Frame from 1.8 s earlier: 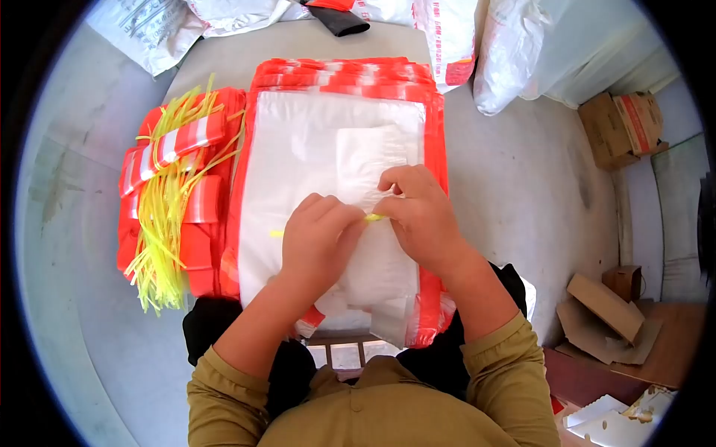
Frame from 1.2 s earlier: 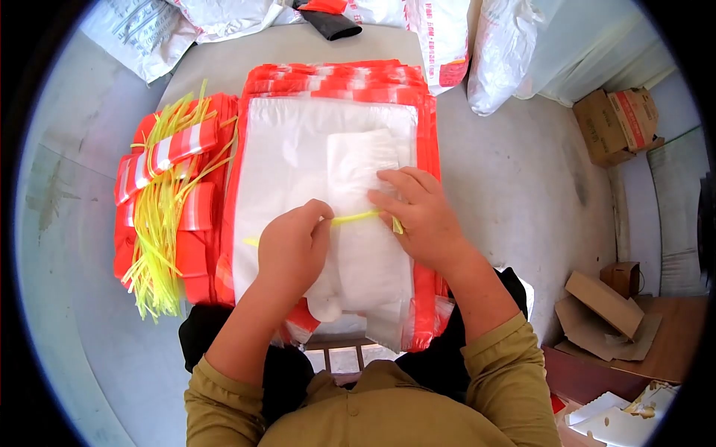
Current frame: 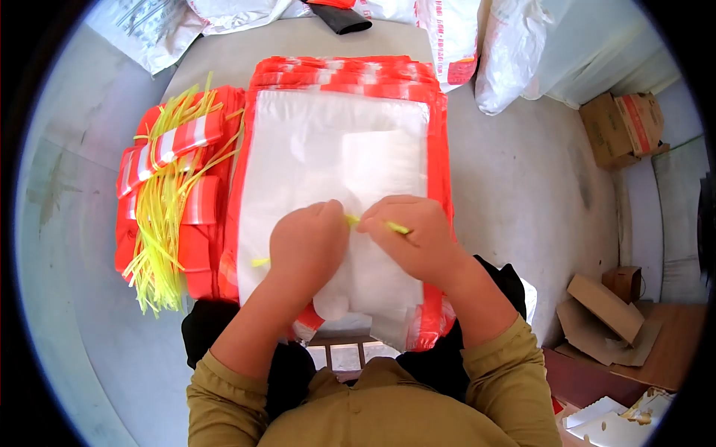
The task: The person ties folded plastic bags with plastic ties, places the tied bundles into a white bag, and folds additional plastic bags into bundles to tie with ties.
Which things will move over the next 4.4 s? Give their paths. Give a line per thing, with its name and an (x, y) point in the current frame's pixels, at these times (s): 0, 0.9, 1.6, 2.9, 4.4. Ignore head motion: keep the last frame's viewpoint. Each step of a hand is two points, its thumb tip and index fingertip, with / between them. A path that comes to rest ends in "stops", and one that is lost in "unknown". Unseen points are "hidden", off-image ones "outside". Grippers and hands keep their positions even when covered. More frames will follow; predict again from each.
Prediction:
folded white plastic bag bundle: (378, 192) (380, 194) (380, 196) (379, 201) (355, 240)
yellow plastic tie: (352, 220) (377, 237) (369, 208) (364, 213) (347, 221)
left hand: (338, 219)/(329, 225) (353, 239)/(362, 229) (359, 226)/(355, 221) (356, 228)/(353, 225) (309, 218)/(355, 217)
right hand: (368, 224)/(377, 230) (366, 234)/(376, 228) (374, 234)/(364, 217) (379, 233)/(367, 227) (399, 231)/(396, 163)

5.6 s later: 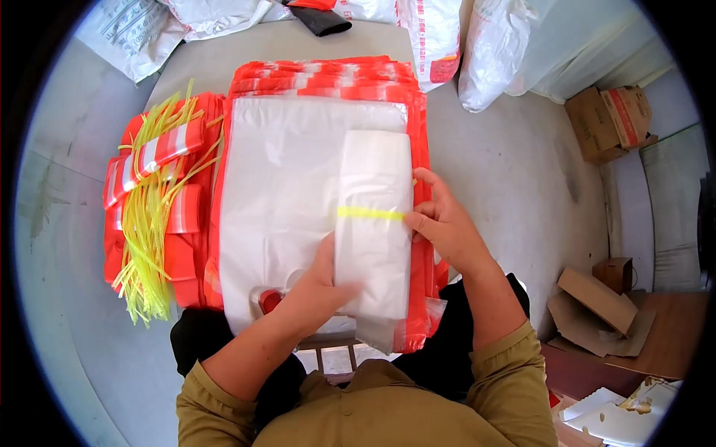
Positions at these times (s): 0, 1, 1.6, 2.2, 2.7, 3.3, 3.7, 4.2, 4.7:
folded white plastic bag bundle: (374, 223) (376, 225) (374, 236) (383, 226) (461, 270) (475, 328) (464, 317) stops
yellow plastic tie: (371, 213) (366, 215) (357, 216) (381, 207) (463, 255) (468, 334) (462, 317) (460, 325) (458, 320)
left hand: (360, 285)/(345, 231) (364, 285)/(352, 233) (359, 285)/(348, 233) (363, 300)/(344, 235) (409, 393)/(424, 348) (299, 354)/(306, 336) (305, 354)/(307, 344) (311, 353)/(312, 338) (311, 350)/(313, 339)
right hand: (407, 217)/(414, 176) (398, 235)/(386, 203) (357, 199)/(347, 171) (424, 234)/(421, 195) (490, 319)/(492, 266) (466, 361)/(474, 347) (455, 338)/(469, 332) (449, 349)/(457, 339) (435, 337)/(434, 332)

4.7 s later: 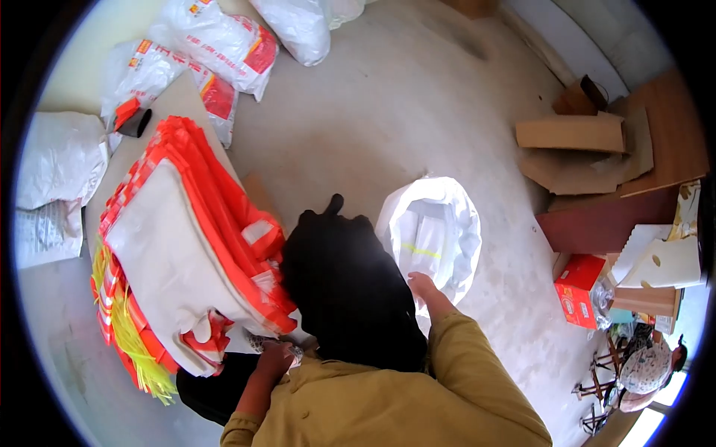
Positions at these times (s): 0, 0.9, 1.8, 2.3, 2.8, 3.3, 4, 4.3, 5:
white plastic bag bundle: hidden hidden (147, 295) (155, 281) (149, 280) (151, 293) (147, 296) (146, 289) (156, 282)
left hand: (292, 356)/(292, 346) (291, 358)/(286, 346) (294, 359)/(294, 349) (266, 374)/(271, 361) (145, 341)/(141, 327) (181, 356)/(154, 345) (162, 338)/(154, 319) (182, 347)/(176, 332) (168, 324)/(169, 317)
right hand: (406, 281)/(406, 275) (378, 257)/(371, 235) (204, 329)/(174, 312) (194, 312)/(185, 302) (181, 315)/(184, 308) (186, 320)/(182, 315) (191, 343)/(186, 344) (190, 338)/(184, 339) (211, 288)/(207, 256)

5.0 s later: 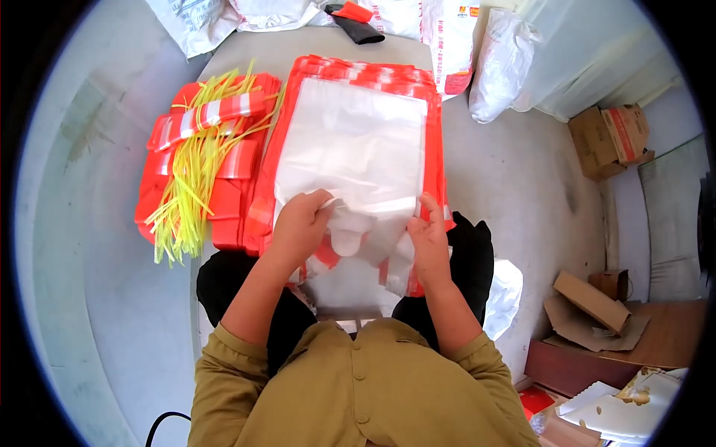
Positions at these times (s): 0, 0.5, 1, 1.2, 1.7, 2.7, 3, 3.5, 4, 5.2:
white plastic bag bundle: (352, 168) (351, 171) (348, 163) (349, 162) (344, 161) (345, 155) stops
left hand: (329, 209)/(331, 203) (329, 228)/(338, 217) (331, 239)/(337, 225) (331, 235)/(339, 225) (330, 238)/(340, 225) (333, 229)/(341, 223) (337, 229)/(342, 217) (341, 199)/(337, 196) (322, 210)/(337, 193) (300, 173)/(297, 170)
right hand: (410, 221)/(419, 197) (399, 267)/(398, 244) (384, 237)/(373, 219) (380, 231)/(371, 214) (366, 212)/(362, 205) (356, 199)/(346, 184) (363, 207)/(353, 197) (358, 232)/(349, 218) (356, 220)/(347, 199) (371, 152)/(371, 155)

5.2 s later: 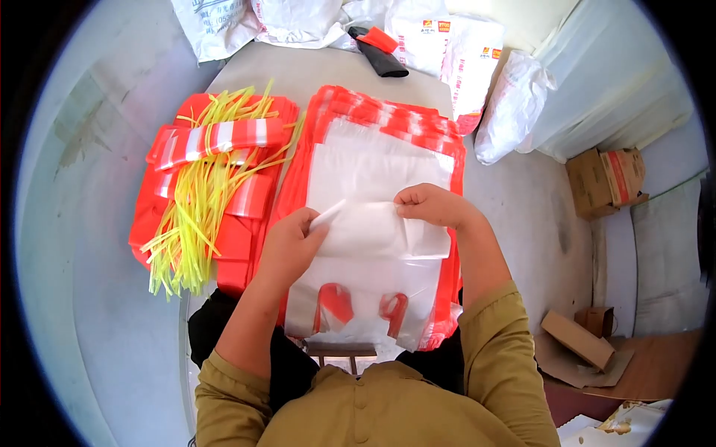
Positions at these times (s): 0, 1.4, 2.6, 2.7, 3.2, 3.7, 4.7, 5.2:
white plastic bag bundle: (377, 212) (381, 205) (384, 228) (385, 223) (382, 223) (391, 224) (381, 221) (400, 203)
left hand: (326, 229)/(321, 224) (323, 250)/(326, 227) (326, 212)/(318, 202) (329, 210)/(316, 193) (329, 211)/(317, 189) (377, 249)/(384, 218) (345, 235)/(356, 211) (372, 259)/(377, 238)
right hand: (399, 212)/(398, 213) (425, 248)/(426, 220) (448, 219)/(446, 213) (449, 217)/(448, 211) (441, 215)/(450, 203) (364, 259)/(375, 211) (438, 244)/(423, 220) (448, 209)/(454, 183)

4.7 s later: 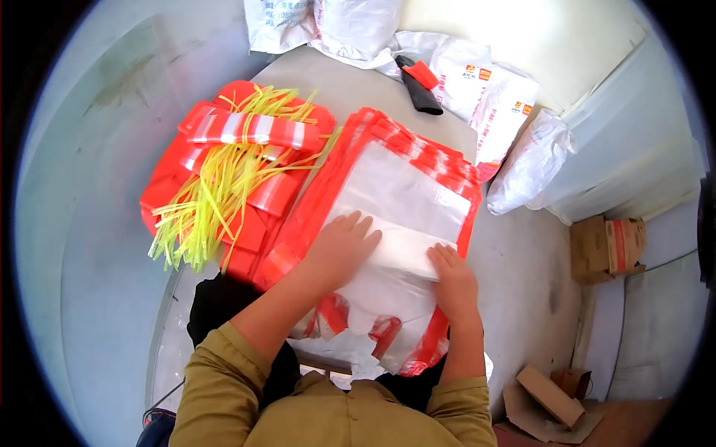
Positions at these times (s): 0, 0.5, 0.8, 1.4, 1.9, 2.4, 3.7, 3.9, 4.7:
white plastic bag bundle: (394, 246) (416, 232) (387, 256) (385, 255) (387, 253) (376, 260) (368, 248) stops
yellow plastic tie: hidden hidden hidden hidden (256, 193) (313, 203) (342, 205) (344, 208) (394, 271)
left hand: (358, 251)/(374, 231) (379, 278)/(387, 260) (376, 308)/(388, 281) (289, 232)/(277, 225) (266, 226)/(259, 227) (362, 238)/(380, 245) (349, 255)/(359, 220) stops
right hand: (440, 278)/(432, 252) (458, 247)/(467, 225) (400, 264)/(418, 238) (382, 274)/(410, 237) (386, 272)/(413, 236) (395, 263)/(410, 239) (418, 285)/(417, 285) (425, 303)/(427, 305) (405, 272)/(404, 262)

